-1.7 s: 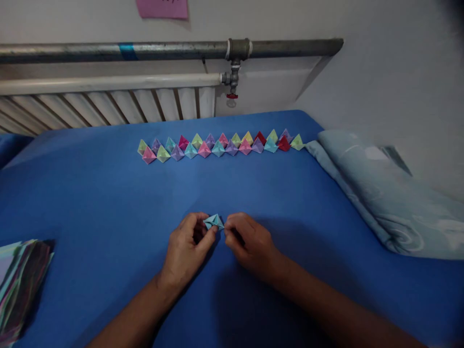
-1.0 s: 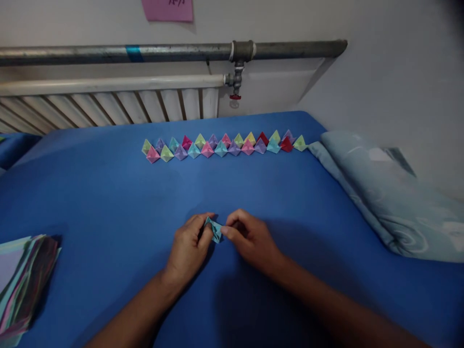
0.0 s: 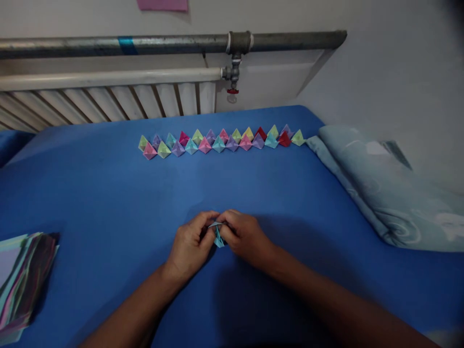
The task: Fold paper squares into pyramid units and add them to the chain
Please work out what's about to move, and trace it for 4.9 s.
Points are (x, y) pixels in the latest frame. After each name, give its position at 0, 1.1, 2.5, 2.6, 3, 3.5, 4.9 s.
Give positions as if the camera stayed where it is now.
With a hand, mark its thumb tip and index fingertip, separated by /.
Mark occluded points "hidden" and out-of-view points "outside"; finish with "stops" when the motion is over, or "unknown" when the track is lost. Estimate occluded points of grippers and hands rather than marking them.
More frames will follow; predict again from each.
light blue origami unit: (218, 234) (222, 231) (220, 221) (218, 227) (217, 229) (206, 214) (214, 227)
left hand: (213, 227)/(221, 215) (213, 228)/(217, 229) (215, 224)/(216, 224) (209, 222)/(213, 225) (210, 222)/(209, 232) (205, 210)/(205, 206) (214, 218)/(214, 222)

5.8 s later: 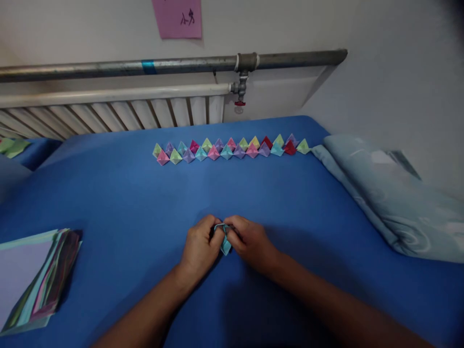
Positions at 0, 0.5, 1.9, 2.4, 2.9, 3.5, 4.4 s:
light blue origami unit: (225, 239) (227, 241) (225, 229) (223, 228) (220, 228) (217, 229) (221, 228)
left hand: (219, 227)/(221, 233) (220, 229)/(221, 235) (211, 214)/(212, 210) (217, 243)/(218, 236) (211, 232)/(212, 223) (212, 231)/(214, 230) (209, 231)/(212, 226)
right hand: (229, 229)/(221, 230) (231, 229)/(224, 230) (237, 224)/(238, 231) (236, 225)/(226, 226) (228, 227)/(227, 221) (221, 229)/(221, 231) (239, 229)/(227, 231)

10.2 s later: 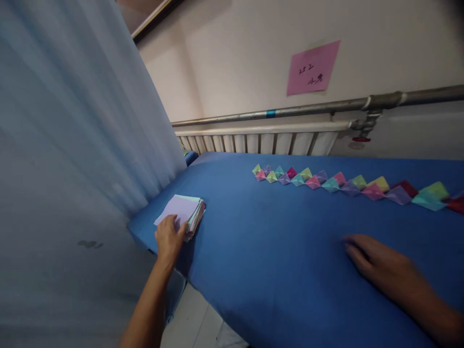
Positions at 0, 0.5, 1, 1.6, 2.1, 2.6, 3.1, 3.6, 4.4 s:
lavender paper square: (178, 210) (178, 210) (178, 210) (170, 213) (171, 212) (242, 215) (330, 304) (324, 321) (312, 302)
left hand: (184, 221)/(178, 215) (182, 223)/(178, 222) (185, 219)/(178, 221) (198, 204)/(189, 209) (194, 205)/(189, 209) (228, 224)/(231, 225) (292, 312)/(303, 325) (279, 323)/(287, 318) (275, 297)/(273, 272)

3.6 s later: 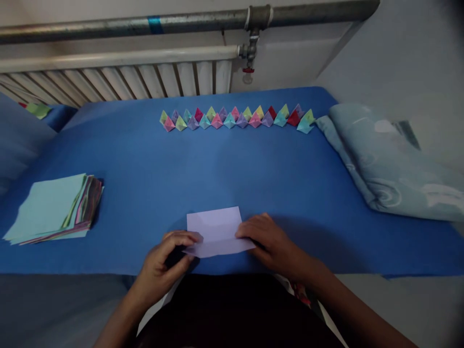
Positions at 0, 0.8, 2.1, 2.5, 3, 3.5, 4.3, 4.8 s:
lavender paper square: (217, 233) (213, 223) (218, 218) (217, 221) (219, 220) (216, 214) stops
left hand: (189, 253)/(195, 246) (190, 234)/(186, 215) (202, 240)/(208, 234) (219, 239)/(226, 233) (220, 238)/(224, 232) (218, 231)/(219, 229) (217, 229)/(215, 233) (211, 231)/(222, 227)
right hand: (245, 239)/(236, 238) (237, 220)/(233, 202) (240, 218)/(228, 204) (239, 230)/(233, 229) (249, 230)/(240, 229) (244, 223)/(243, 226) (245, 222)/(247, 224) (244, 226)/(238, 215)

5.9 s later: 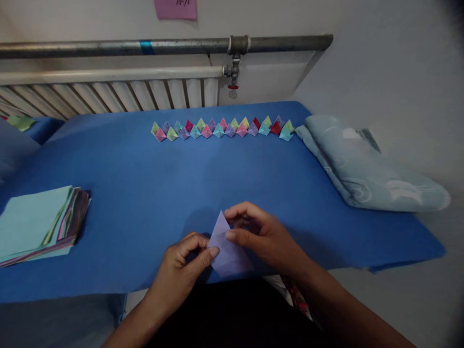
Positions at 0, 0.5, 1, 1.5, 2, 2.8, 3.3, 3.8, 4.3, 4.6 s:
lavender paper square: (226, 248) (227, 249) (229, 247) (228, 244) (223, 235) stops
left hand: (215, 246)/(213, 257) (201, 245)/(203, 248) (214, 252)/(224, 250) (220, 258)/(225, 249) (220, 251)/(222, 252) (219, 246)/(218, 253) (220, 245)/(218, 248) (214, 253)/(233, 248) (218, 248)/(232, 238) (214, 258)/(225, 249)
right hand: (224, 236)/(224, 223) (224, 231)/(214, 216) (246, 249)/(232, 238) (253, 251)/(242, 249) (249, 246)/(249, 250) (248, 245)/(253, 250) (248, 245)/(253, 250) (249, 245)/(254, 250) (242, 248)/(240, 240) (242, 247)/(237, 241)

